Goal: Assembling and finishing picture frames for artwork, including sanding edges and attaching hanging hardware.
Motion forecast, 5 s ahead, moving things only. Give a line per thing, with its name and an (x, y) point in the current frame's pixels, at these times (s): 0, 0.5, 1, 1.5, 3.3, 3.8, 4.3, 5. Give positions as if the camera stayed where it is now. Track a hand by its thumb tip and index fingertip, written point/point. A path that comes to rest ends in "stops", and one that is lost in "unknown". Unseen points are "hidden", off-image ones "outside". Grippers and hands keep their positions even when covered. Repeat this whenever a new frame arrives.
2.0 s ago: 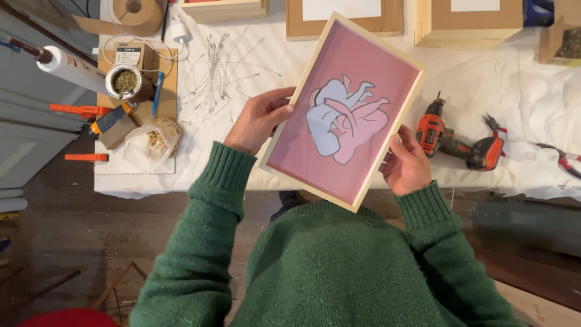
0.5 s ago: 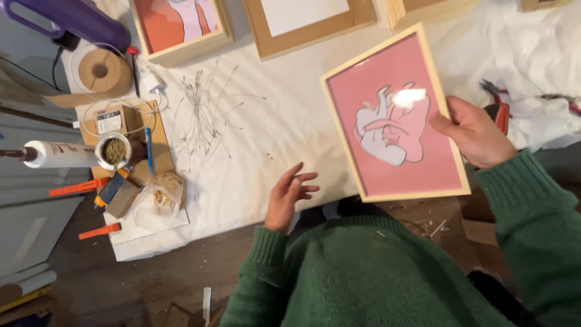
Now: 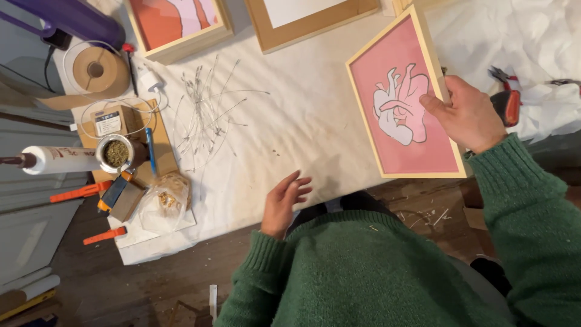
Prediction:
wooden picture frame with pink artwork and brown-taped back: (406, 102) (327, 129) (334, 131) (333, 128) (337, 121) stops
left hand: (296, 183)/(300, 171) (300, 151)/(304, 145) (319, 184)/(296, 165) (321, 197)/(300, 173) unknown
right hand: (422, 100)/(436, 95) (380, 137)/(379, 128) (391, 174)/(385, 143) (393, 178)/(384, 139) outside outside outside (371, 134)/(379, 129)

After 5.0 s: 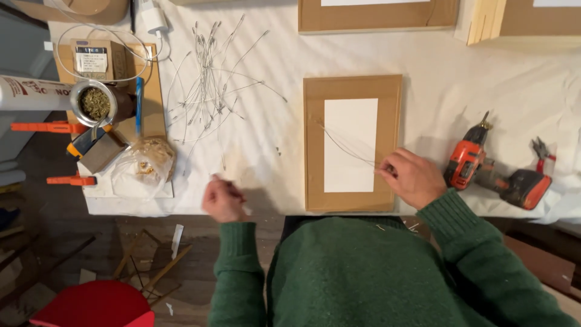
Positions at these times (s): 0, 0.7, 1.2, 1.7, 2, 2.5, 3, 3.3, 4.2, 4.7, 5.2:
orange and black cordless drill: (474, 166) (474, 166) (465, 169) (465, 163) (476, 169) (431, 217) (398, 229) (397, 236) (397, 240) (389, 236) (394, 251)
thin metal hanging wire with looped ends: (348, 153) (354, 181) (348, 180) (348, 180) (348, 180) (348, 180) (348, 180) (348, 180) (348, 180) (348, 180) (341, 178)
tiny metal screw: (280, 153) (280, 153) (280, 153) (280, 153) (280, 153) (279, 153) (279, 153) (327, 171) (341, 189) (337, 189) (336, 196)
left hand: (217, 176)/(231, 184) (331, 155)/(335, 152) (322, 165)/(323, 163) (269, 156)/(265, 154) (272, 152)/(268, 152) (268, 154)/(265, 148) (283, 155)/(283, 150) (318, 173)/(324, 170) (333, 186)/(340, 189) (290, 192)/(287, 180) (303, 189)/(300, 186)
right hand: (378, 174)/(387, 171) (399, 203)/(405, 201) (467, 196)/(486, 160) (470, 186)/(482, 154) (474, 193)/(493, 162) (418, 232)/(425, 213) (388, 247)/(393, 221) (383, 248)/(385, 225) (391, 249)/(391, 220) (388, 248)/(387, 219) (385, 260)/(385, 232)

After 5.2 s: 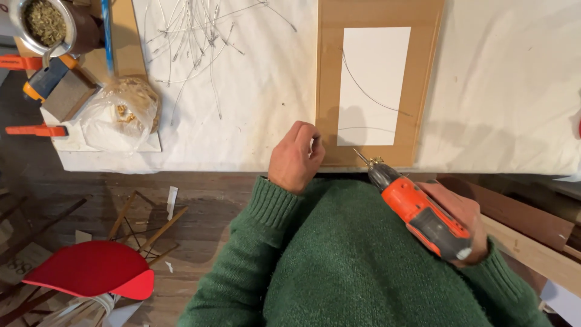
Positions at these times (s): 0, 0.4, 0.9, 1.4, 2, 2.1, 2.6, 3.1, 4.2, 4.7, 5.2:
orange and black cordless drill: (419, 211) (422, 227) (397, 229) (412, 220) (401, 218) (400, 218) (359, 216) (344, 204) (349, 189) (343, 185) (344, 189)
thin metal hanging wire with looped ends: (363, 128) (362, 72) (350, 114) (313, 131) (323, 146) (324, 148) (330, 158) (353, 149) (352, 132) (358, 125) (357, 129)
tiny metal screw: (354, 150) (348, 152) (322, 150) (339, 132) (326, 144) (326, 149) (319, 160) (319, 149) (316, 142) hidden hidden
left hand: (317, 141)/(315, 137) (309, 124)/(317, 114) (303, 125)/(314, 118) (292, 118)/(288, 101) (316, 148)/(320, 138) (319, 153)/(324, 144) (315, 164)/(320, 154) (314, 151)/(299, 134) (318, 149)/(317, 134) (317, 150)/(317, 137) (315, 153)/(317, 138)
right hand: (409, 220)/(412, 189) (401, 227)/(411, 192) (375, 228)/(385, 194) (377, 218)/(386, 194) (370, 219)/(378, 195) (369, 222)/(376, 196) (365, 226)/(364, 195) (350, 215)/(352, 186) (349, 202)/(352, 176) (348, 199)/(352, 172) (350, 197)/(353, 169)

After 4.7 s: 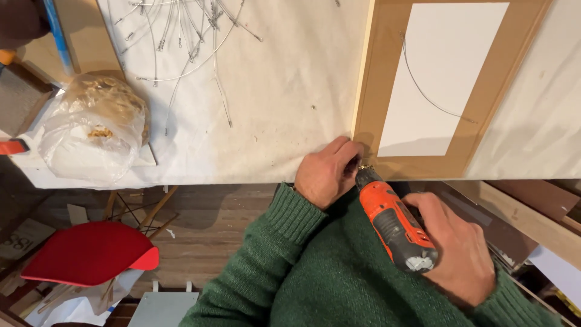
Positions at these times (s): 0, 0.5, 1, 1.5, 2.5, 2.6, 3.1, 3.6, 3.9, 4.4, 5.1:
orange and black cordless drill: (393, 220) (395, 225) (397, 225) (397, 224) (398, 222) (398, 221) (400, 221) (399, 220) (399, 217) (531, 249) (575, 289)
thin metal hanging wire with looped ends: (413, 141) (412, 147) (418, 158) (410, 172) (444, 127) (422, 157) (442, 157) (424, 166) (422, 163) (418, 158) (418, 158)
tiny metal screw: (313, 107) (313, 107) (313, 107) (313, 107) (313, 107) (313, 107) (313, 107) (313, 107) (313, 107) (313, 107) (406, 159)
left hand: (356, 168)/(359, 155) (354, 170)/(359, 155) (356, 169)/(358, 157) (355, 168)/(358, 156) (355, 165)/(360, 146) (357, 165)/(358, 142) (357, 168)/(359, 152) (358, 169)/(359, 151) (358, 167)/(361, 151) (346, 166)/(339, 145) (408, 154)/(414, 153)
right hand: (400, 237)/(406, 205) (402, 236)/(407, 201) (401, 240)/(404, 214) (400, 239)/(403, 214) (400, 235)/(405, 212) (400, 235)/(404, 211) (402, 232)/(405, 210) (403, 231)/(405, 205) (402, 229)/(405, 204) (476, 247)/(494, 222) (527, 270)/(540, 246)

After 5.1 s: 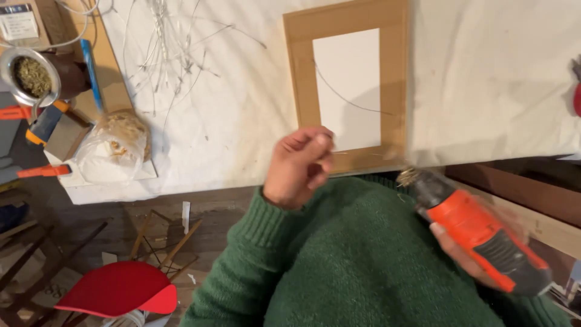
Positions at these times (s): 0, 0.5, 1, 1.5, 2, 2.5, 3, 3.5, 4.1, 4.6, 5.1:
orange and black cordless drill: (477, 233) (470, 249) (493, 270) (452, 258) (427, 248) (418, 245) (408, 225) (421, 207) (428, 204) (430, 204) (433, 202)
thin metal hanging wire with looped ends: (363, 153) (347, 154) (331, 154) (315, 154) (318, 152) (317, 152) (316, 153) (311, 158) (312, 160) stops
tiny metal screw: (323, 145) (385, 168) (410, 175) (403, 177) (403, 170) (403, 171) (408, 161) hidden hidden hidden hidden
left hand: (318, 138)/(323, 138) (377, 167)/(386, 168) (377, 180)/(378, 170) (395, 170)/(401, 164) (400, 171)/(400, 168) (401, 173)/(400, 171) (405, 165)/(406, 160) (398, 152)/(399, 149) (398, 149)/(398, 147) (400, 149)/(399, 146) (409, 145)/(405, 144)
right hand: (440, 225)/(443, 201) (441, 243)/(444, 217) (460, 261)/(468, 234) (450, 250)/(452, 229) (422, 252)/(437, 228) (413, 251)/(430, 226) (410, 238)/(426, 214) (417, 220)/(426, 196) (423, 218)/(430, 195) (423, 220)/(431, 196) (430, 217)/(435, 194)

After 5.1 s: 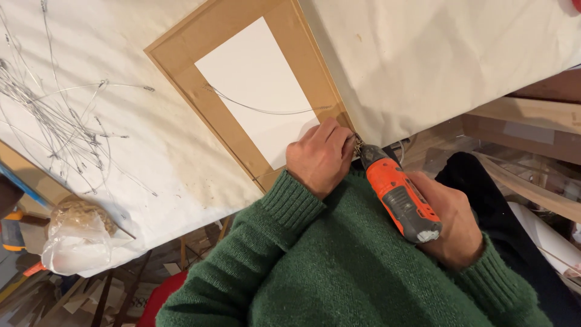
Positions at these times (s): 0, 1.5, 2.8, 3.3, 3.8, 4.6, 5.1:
orange and black cordless drill: (399, 193) (396, 195) (397, 190) (400, 190) (402, 191) (425, 187) (449, 67)
thin metal hanging wire with looped ends: (273, 170) (272, 171) (275, 171) (275, 171) (277, 173) (334, 140) (334, 140)
tiny metal screw: hidden hidden (356, 134) (361, 136) (362, 137) (365, 127) (367, 121)
left hand: (354, 138)/(347, 139) (349, 137)/(344, 138) (347, 137)/(342, 140) (341, 143)/(341, 138) (338, 154)/(343, 133) (326, 162)/(330, 141) (274, 205)/(261, 183)
right hand: (399, 210)/(399, 182) (401, 212)/(399, 178) (403, 206)/(400, 183) (399, 206)/(402, 185) (403, 207)/(405, 183) (430, 203)/(424, 165) (467, 89)/(476, 52)

